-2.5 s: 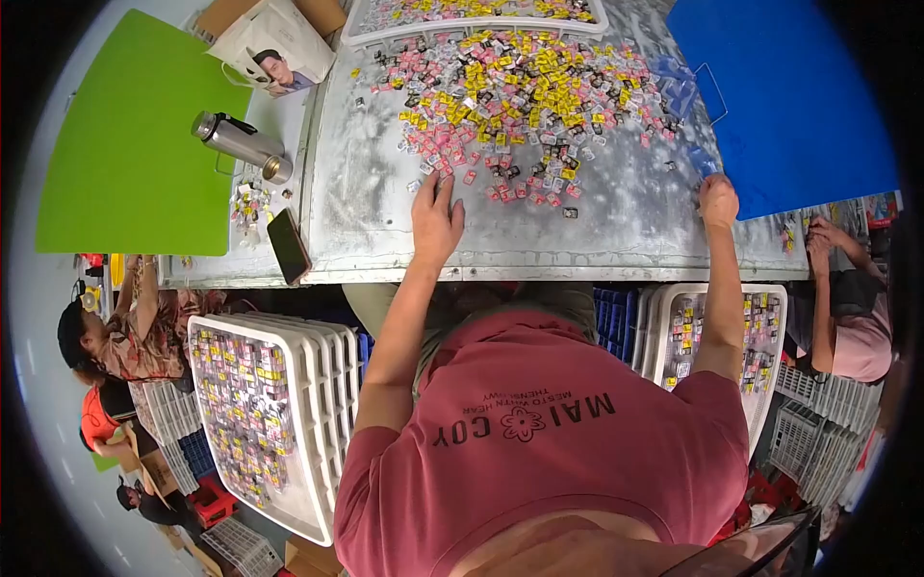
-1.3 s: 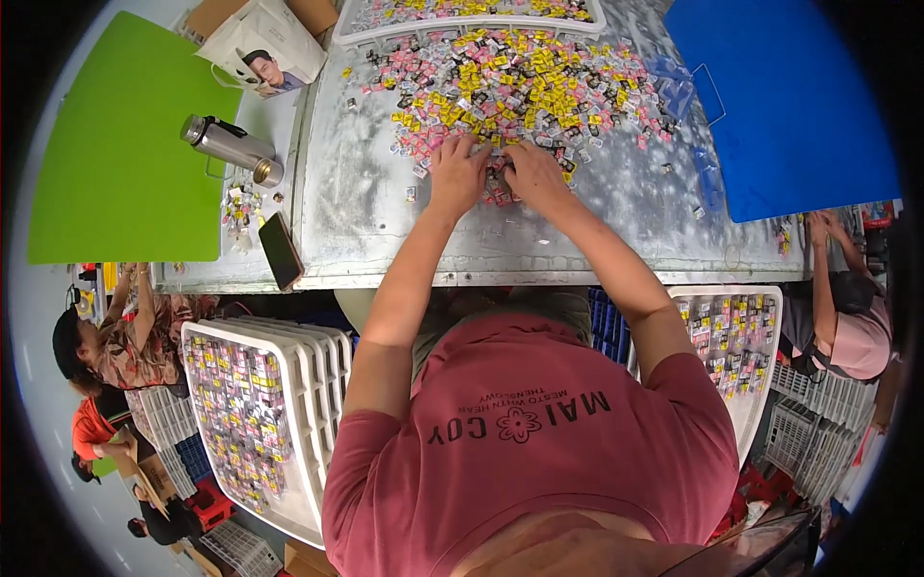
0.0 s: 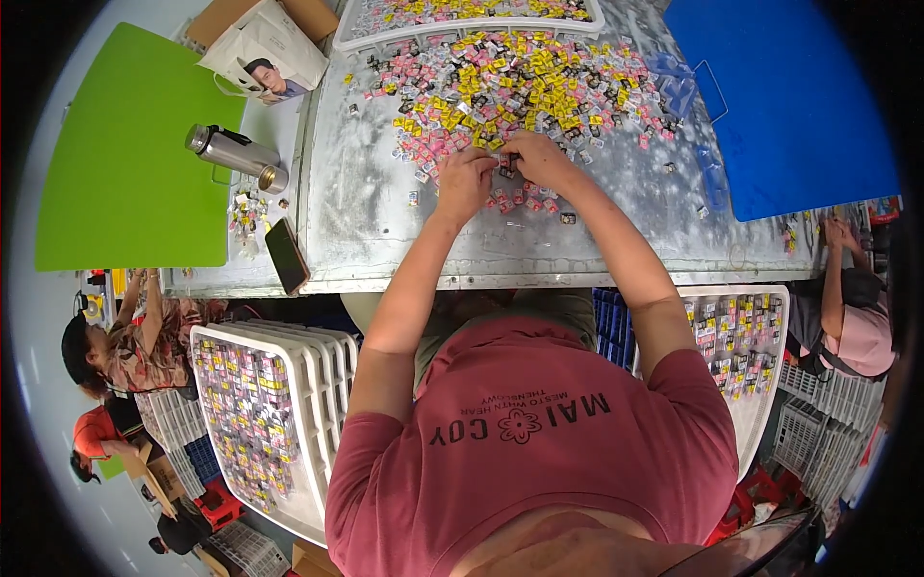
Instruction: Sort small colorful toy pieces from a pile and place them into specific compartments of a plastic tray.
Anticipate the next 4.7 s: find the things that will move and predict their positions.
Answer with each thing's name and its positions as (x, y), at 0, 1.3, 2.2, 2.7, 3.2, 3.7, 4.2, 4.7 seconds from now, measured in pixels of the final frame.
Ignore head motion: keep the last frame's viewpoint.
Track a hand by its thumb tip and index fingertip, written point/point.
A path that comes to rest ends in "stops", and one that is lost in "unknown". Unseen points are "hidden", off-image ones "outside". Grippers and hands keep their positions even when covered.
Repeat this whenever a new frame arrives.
left hand: (486, 170)/(494, 163) (499, 271)/(499, 243) (430, 218)/(426, 196) (445, 227)/(444, 209) (454, 222)/(459, 206) (465, 206)/(467, 197) (463, 202)/(458, 189) (466, 199)/(459, 182)
right hand: (514, 162)/(502, 150) (519, 245)/(513, 229) (492, 208)/(491, 199) (466, 208)/(466, 209) (492, 182)/(484, 173) (485, 164)/(478, 150) (485, 174)/(482, 168) (482, 181)/(479, 173)

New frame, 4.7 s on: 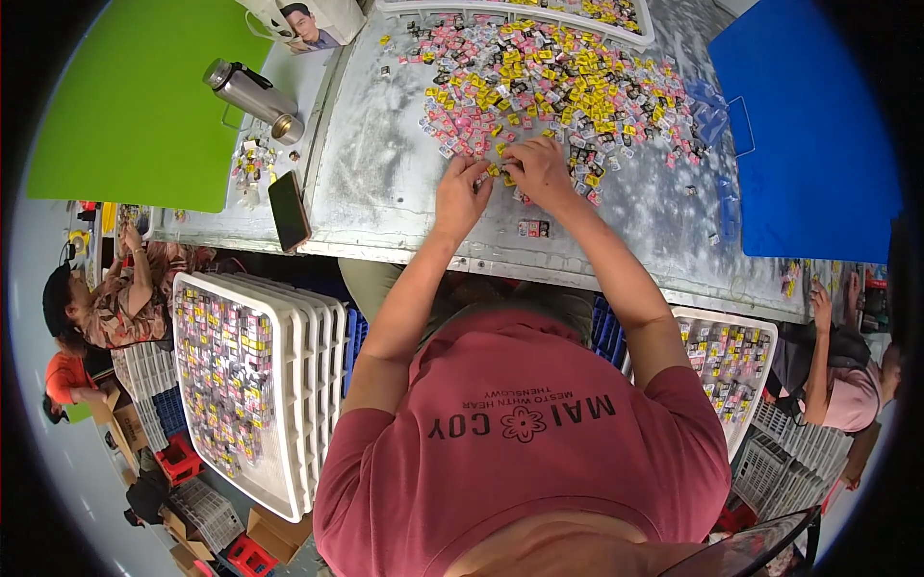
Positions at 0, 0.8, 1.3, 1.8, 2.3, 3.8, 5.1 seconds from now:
left hand: (490, 180)/(486, 162) (485, 189)/(484, 171) (487, 187)/(485, 170) (483, 188)/(484, 169) (480, 187)/(483, 166) (472, 190)/(475, 164) (471, 190)/(474, 167)
right hand: (509, 165)/(508, 157) (554, 141)/(554, 132) (519, 164)/(514, 148) (509, 158)/(501, 144) (521, 172)/(516, 163) (508, 192)/(504, 178) (551, 158)/(548, 142)

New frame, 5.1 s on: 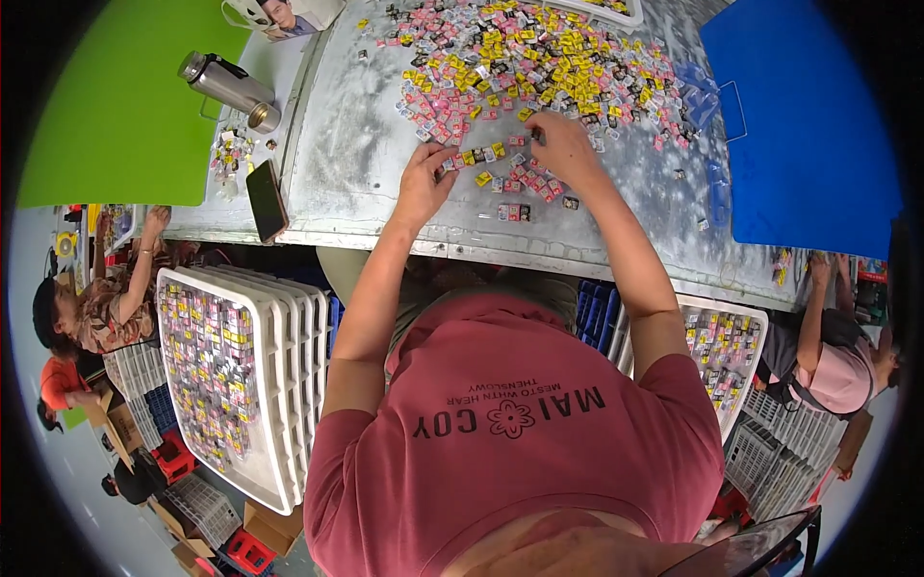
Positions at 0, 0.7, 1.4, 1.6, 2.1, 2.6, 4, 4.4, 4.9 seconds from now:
long row of colorful toy pieces: (474, 157) (475, 157) (468, 159) (465, 159) (503, 224) (513, 229) (539, 227) (538, 225) (532, 224)
left hand: (454, 175)/(456, 152) (454, 175)/(456, 151) (463, 170)/(461, 149) (458, 168)/(457, 149) (489, 230)/(494, 211) (494, 231)/(494, 216) (528, 238)/(536, 214) (536, 256)/(543, 211) (525, 239)/(535, 190)
right hand: (536, 141)/(533, 125) (513, 143)/(501, 134) (495, 162)/(479, 145) (489, 161)/(474, 148) (527, 231)/(515, 211) (534, 237)/(526, 215) (568, 222)/(564, 209) (564, 242)/(559, 215) (609, 223)/(609, 205)

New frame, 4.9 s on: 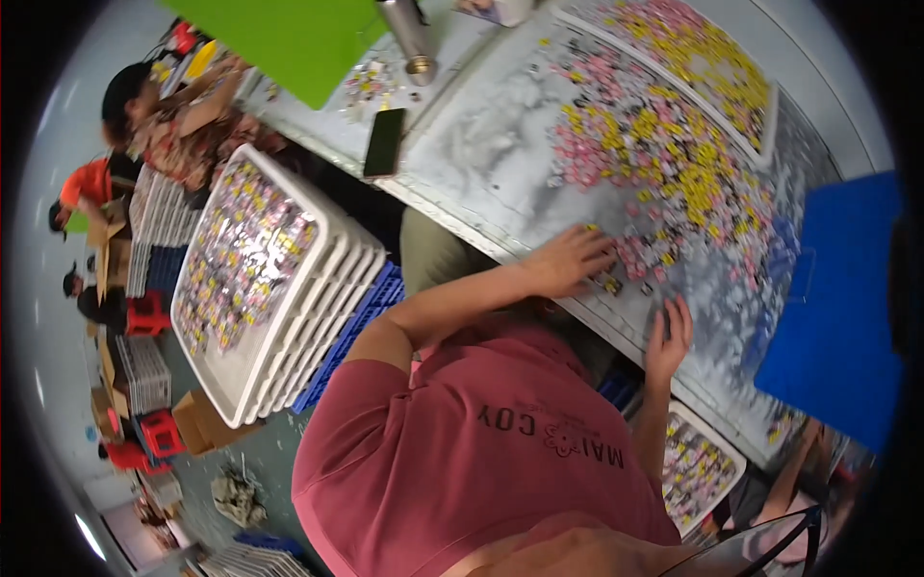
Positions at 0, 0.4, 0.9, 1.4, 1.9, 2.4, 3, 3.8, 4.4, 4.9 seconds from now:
clear plastic compartment tray: (586, 272) (586, 272) (585, 280) (474, 148) (466, 148) stops
clear plastic compartment tray: hidden (757, 330) (758, 335) (757, 339) (635, 315) (610, 286) stops
long row of colorful toy pieces: (608, 283) (608, 283) (592, 285) (480, 151) (469, 150) stops
short row of yellow, white and black pieces: hidden hidden hidden hidden hidden hidden hidden (601, 255) (605, 282) (608, 281)
left hand: (583, 295)/(615, 257) (570, 293)/(596, 265) (569, 292)/(595, 263) (478, 160)/(470, 130) (572, 238)/(594, 220) (582, 245)/(598, 234) (584, 249)/(606, 239) (586, 256)/(599, 244) (588, 287)/(603, 275) (589, 288)/(597, 277)
right hand: (658, 316)/(665, 301) (718, 329)/(733, 322) (746, 343)/(750, 345) (750, 342)/(750, 347) (628, 335)/(631, 334) (615, 292)/(627, 291) (618, 287)/(627, 278) (602, 293)/(607, 286) stops

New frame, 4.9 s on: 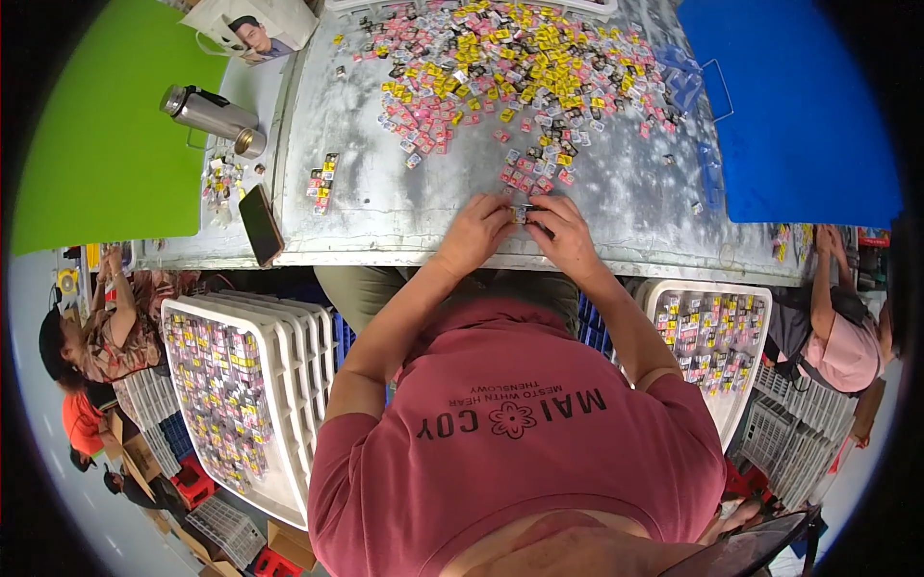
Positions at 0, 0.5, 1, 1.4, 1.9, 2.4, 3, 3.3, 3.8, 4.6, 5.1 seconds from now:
long row of colorful toy pieces: hidden hidden (435, 172) (441, 170) (437, 172) (445, 164) (447, 166) (446, 166) (449, 169) (451, 164) (458, 159)
left hand: (510, 229)/(510, 215) (417, 179)/(418, 165) (437, 177)/(433, 163) (446, 179)/(442, 159) (446, 174)/(440, 157) (447, 177)/(440, 161) (459, 171)/(447, 152) (457, 171)/(447, 155) (457, 175)/(446, 158) (460, 171)/(454, 153) (461, 171)/(451, 151)
right hand: (529, 227)/(532, 215) (462, 161)/(458, 146) (452, 166)/(450, 159) (472, 122)/(471, 112) (463, 129)/(464, 120) (454, 163)/(459, 158) (519, 107)/(512, 100) (502, 122)/(499, 110) (476, 101)/(483, 98) (474, 112)/(480, 107) (475, 143)/(468, 140)

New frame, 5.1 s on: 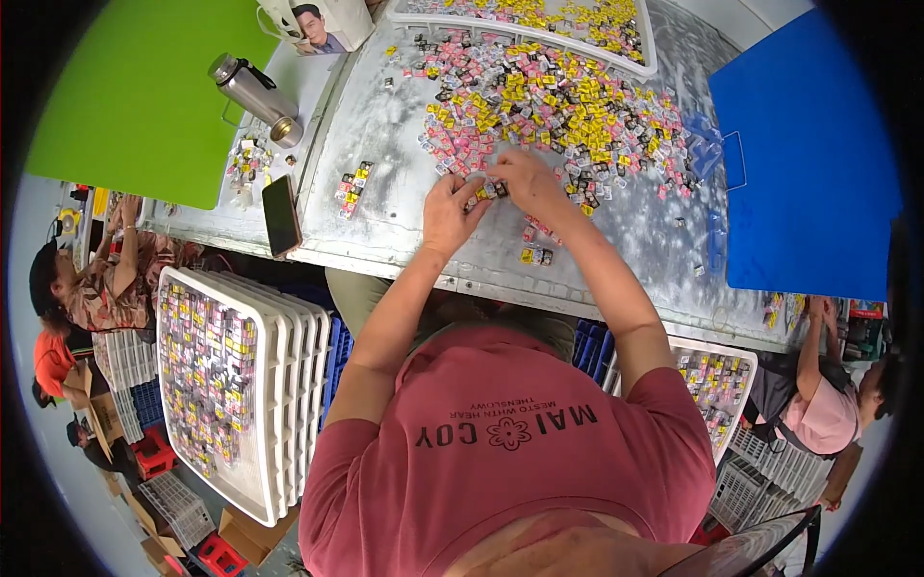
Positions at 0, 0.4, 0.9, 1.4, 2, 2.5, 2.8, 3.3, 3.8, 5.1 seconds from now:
long row of colorful toy pieces: (487, 192) (485, 194) (485, 192) (480, 192) (480, 194) (478, 197) (493, 206) (510, 252) (529, 266) (532, 264)
left hand: (487, 204)/(481, 183) (483, 205)/(479, 183) (474, 205)/(475, 181) (466, 205)/(464, 189) (468, 210)/(461, 187) (470, 207)/(470, 188) (484, 216)/(485, 197) (499, 259)/(503, 240) (513, 270)/(516, 255) (495, 268)/(506, 255)
right hand: (505, 180)/(499, 176) (528, 168)/(522, 160) (562, 131)/(558, 122) (534, 150)/(534, 138) (502, 199)/(488, 171) (499, 203)/(487, 188) (514, 213)/(504, 196) (530, 260)/(522, 241) (545, 277)/(544, 260) (584, 232)/(589, 227)

